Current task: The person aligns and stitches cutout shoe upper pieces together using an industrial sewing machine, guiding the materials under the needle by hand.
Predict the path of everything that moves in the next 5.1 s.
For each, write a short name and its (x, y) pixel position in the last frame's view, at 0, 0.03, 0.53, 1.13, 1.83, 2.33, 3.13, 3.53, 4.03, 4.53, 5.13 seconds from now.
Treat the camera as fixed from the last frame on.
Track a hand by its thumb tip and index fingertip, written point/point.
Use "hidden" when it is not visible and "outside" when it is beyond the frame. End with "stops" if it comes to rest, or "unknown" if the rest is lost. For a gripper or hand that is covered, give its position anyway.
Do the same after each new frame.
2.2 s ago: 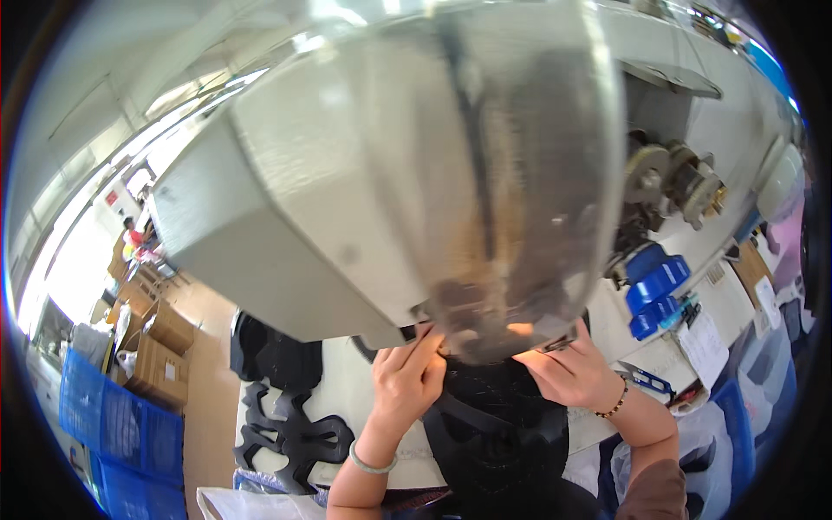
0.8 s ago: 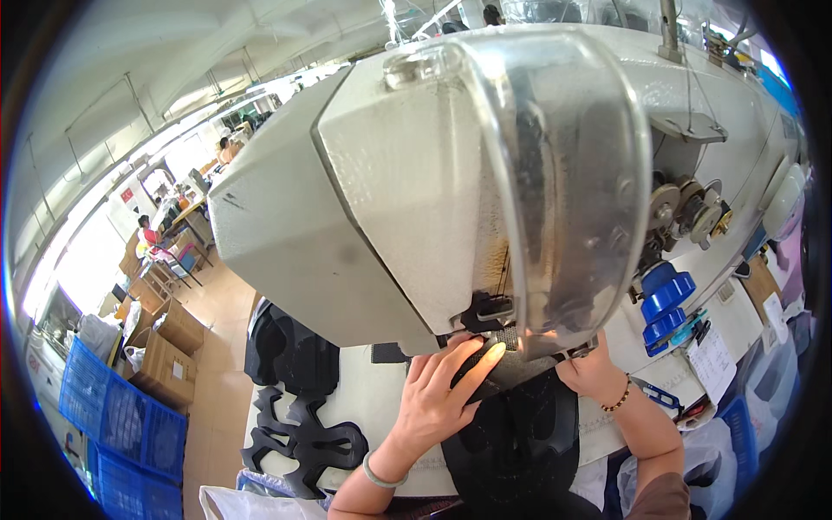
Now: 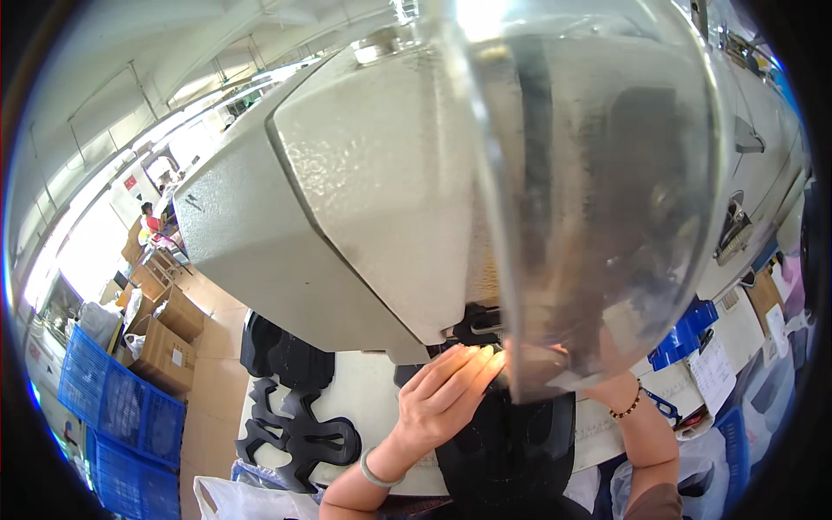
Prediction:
black mesh shoe upper with stitched panels: (514, 377) (514, 376) (514, 384) (515, 386) (506, 386) (498, 405) (505, 385) (553, 398) (494, 444) (479, 437) (500, 429)
black cutout shoe overlay: (303, 435) (303, 435) (303, 435) (303, 435) (303, 435) (303, 435) (303, 435) (303, 435) (298, 434) (281, 432) (490, 457)
left hand: (478, 379)/(496, 361) (478, 379)/(494, 360) (493, 380)/(499, 367) (484, 368)/(492, 360) (468, 377)/(488, 372) (451, 375)/(469, 350) (428, 380)/(430, 358) (466, 415)/(455, 377) (309, 419)/(290, 419) (260, 428)/(268, 431) (492, 437)/(485, 444)
right hand: (549, 379)/(553, 331) (549, 377)/(552, 333) (545, 384)/(535, 363) (545, 365)/(536, 331) (517, 395)/(509, 392) (515, 410)/(504, 402) (563, 310)/(577, 267) (643, 415)/(638, 386) (525, 513)/(514, 481) (510, 443)/(503, 392) (502, 420)/(504, 401)

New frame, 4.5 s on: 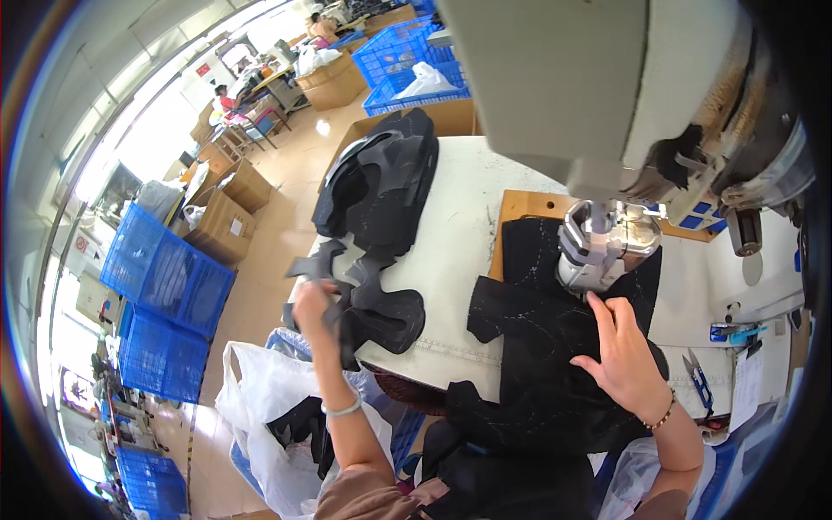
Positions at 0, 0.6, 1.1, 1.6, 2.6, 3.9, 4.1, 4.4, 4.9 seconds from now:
black mesh shoe upper with stitched panels: (553, 344) (577, 342) (632, 314) (627, 299) (653, 310) (642, 261) (637, 259) (636, 267) (619, 272)
black cutout shoe overlay: (341, 296) (557, 370) (619, 336) (614, 319) (617, 327) (628, 274) (625, 275) (623, 282) (616, 286)
left hand: (320, 288)/(327, 293) (565, 349)/(554, 355) (590, 312)/(595, 269) (584, 289)/(574, 273) (568, 291)/(556, 266) (598, 248)/(597, 238) (599, 252)/(598, 240) (595, 257)/(599, 244) (597, 259)/(605, 241)
right hand: (578, 362)/(593, 301) (585, 330)/(589, 313) (660, 317)/(690, 280) (616, 348)/(620, 353) (605, 366)/(643, 368) (649, 300)/(660, 283) (640, 293)/(654, 285) (638, 291)/(656, 286) (639, 290)/(646, 255)

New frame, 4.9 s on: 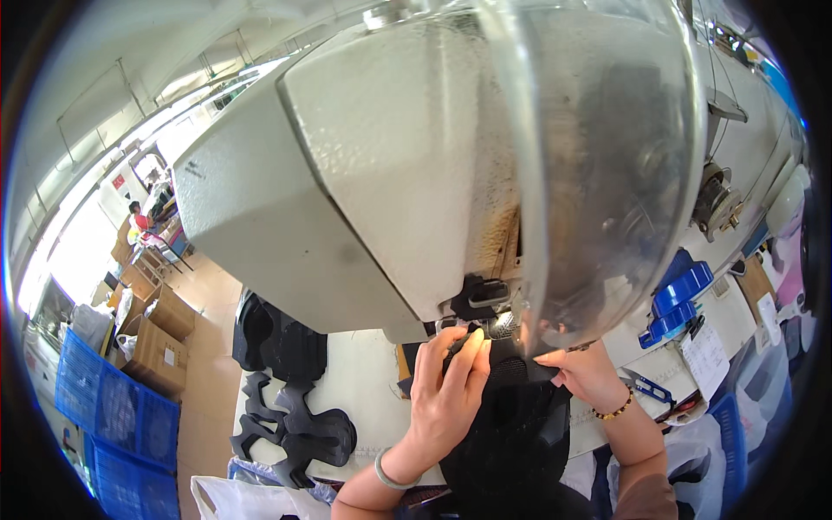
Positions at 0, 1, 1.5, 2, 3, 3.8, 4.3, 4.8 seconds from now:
black mesh shoe upper with stitched panels: (510, 351) (510, 373) (519, 370) (522, 378) (536, 377) (523, 377) (522, 388) (512, 385)
black cutout shoe overlay: (507, 368) (504, 375) (511, 383) (501, 395) (483, 374) (494, 374) (492, 372) (484, 359)
left hand: (481, 351)/(480, 336) (464, 348)/(463, 334) (470, 380)/(488, 356) (461, 374)/(496, 344) (546, 403)/(541, 398) (461, 366)/(455, 392) (458, 360)/(454, 386) (448, 340)/(450, 365)
right hand: (536, 358)/(536, 323) (531, 348)/(537, 318) (513, 426)/(509, 403) (577, 378)/(583, 365) (558, 375)/(544, 341) (559, 387)/(554, 373) (553, 392)/(553, 378) (545, 381)/(533, 346)

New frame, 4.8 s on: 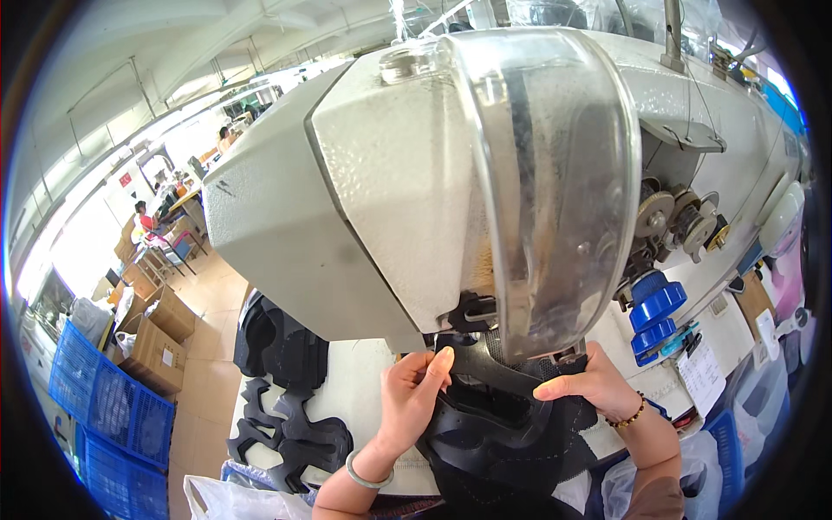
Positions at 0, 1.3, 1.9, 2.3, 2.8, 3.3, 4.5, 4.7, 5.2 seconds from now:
black mesh shoe upper with stitched panels: (507, 396) (495, 380) (490, 367) (492, 370) (492, 373) (489, 378) (480, 379) (472, 381) (467, 380)
black cutout shoe overlay: (481, 370) (470, 390) (466, 385) (462, 392) (467, 398) (465, 403) (431, 384) (443, 398) (441, 402)
left hand: (446, 351)/(447, 376) (469, 397)/(471, 358) (452, 376)/(465, 356) (455, 371)/(463, 352) (463, 372)/(470, 349) (447, 376)/(462, 351) (466, 394)/(473, 356) (445, 383)/(463, 354) (430, 385)/(463, 358)
right hand: (539, 392)/(529, 360) (487, 375)/(482, 374) (484, 369)/(491, 391) (475, 392)/(478, 411) (492, 381)/(494, 409) (522, 356)/(523, 365) (488, 385)/(483, 388) (486, 382)/(488, 390) (476, 388)/(477, 407)

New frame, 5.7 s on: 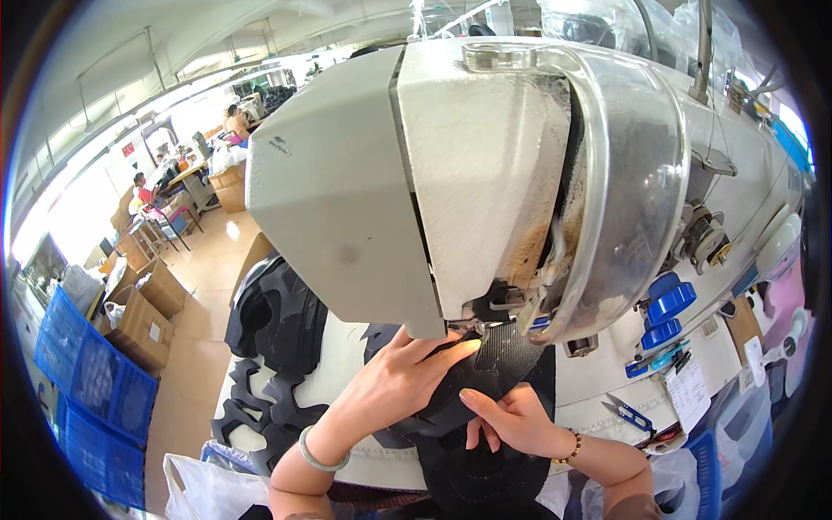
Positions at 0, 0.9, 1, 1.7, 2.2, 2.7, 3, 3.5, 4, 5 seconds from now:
black mesh shoe upper with stitched panels: (465, 377) (470, 381) (460, 386) (481, 390) (486, 385) (487, 383) (497, 383) (496, 386) (490, 380) (501, 370)
black cutout shoe overlay: (439, 396) (432, 379) (429, 384) (458, 388) (457, 381) (464, 381) (480, 384) (490, 386) (486, 379) (496, 369)
left hand: (443, 370)/(470, 343) (478, 379)/(486, 347) (478, 375)/(478, 342) (462, 393)/(485, 378) (460, 409)/(485, 394) (464, 388)/(484, 382) (454, 376)/(482, 365) (470, 377)/(475, 359) (459, 367)/(469, 347) (475, 375)/(487, 360)
right hand: (466, 397)/(462, 417) (511, 369)/(498, 364) (514, 364)/(502, 359) (550, 348)/(558, 375) (546, 372)/(569, 384) (542, 359)/(542, 358) (544, 345)/(542, 353) (530, 360)/(537, 376) (522, 365)/(519, 392) (530, 351)/(536, 332)

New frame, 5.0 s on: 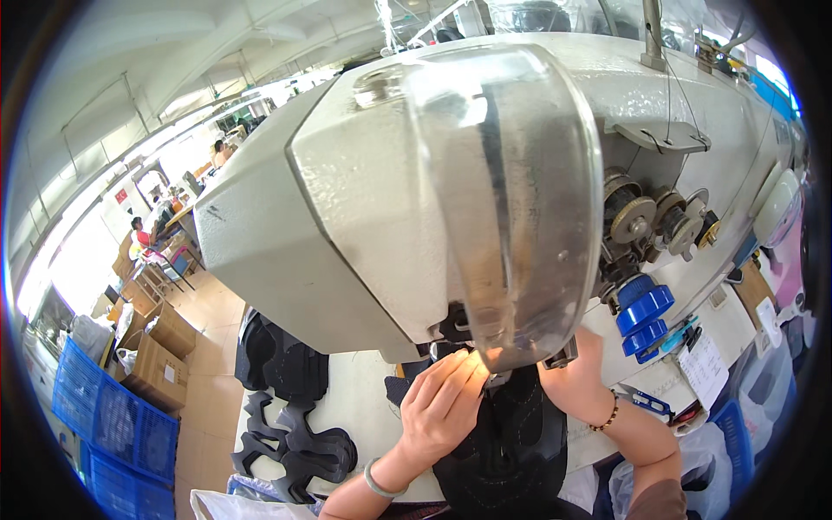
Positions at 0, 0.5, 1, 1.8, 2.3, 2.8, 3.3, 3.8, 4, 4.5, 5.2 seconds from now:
black mesh shoe upper with stitched panels: (497, 377) (494, 360) (489, 363) (496, 348) (530, 329) (425, 339) (299, 301) (272, 330) stops
black cutout shoe overlay: (491, 377) (487, 360) (483, 363) (451, 352) (394, 341) (337, 326) (286, 310) (282, 322) (273, 325) stops
black mesh shoe upper with dashed markings: (504, 442) (504, 442) (504, 442) (504, 442) (504, 442) (504, 442) (504, 442) (504, 442) (504, 442) (479, 433) (464, 431)
left hand: (475, 384)/(483, 368) (478, 372)/(479, 355) (471, 370)/(472, 360) (460, 350)/(459, 340) (432, 349)/(431, 345) (409, 311)/(408, 296) (313, 241)/(313, 236) (272, 319)/(264, 326) (304, 325)/(277, 320) (458, 443)/(418, 423) (405, 447)/(404, 421)
right hand: (528, 352)/(532, 333) (539, 343)/(542, 314) (546, 364)/(544, 349) (535, 374)/(530, 361) (508, 388)/(508, 369) (526, 385)/(518, 361) (577, 318)/(577, 293) (484, 430)/(490, 398) (483, 436)/(498, 391) (489, 431)/(499, 397) (475, 398)/(491, 408)

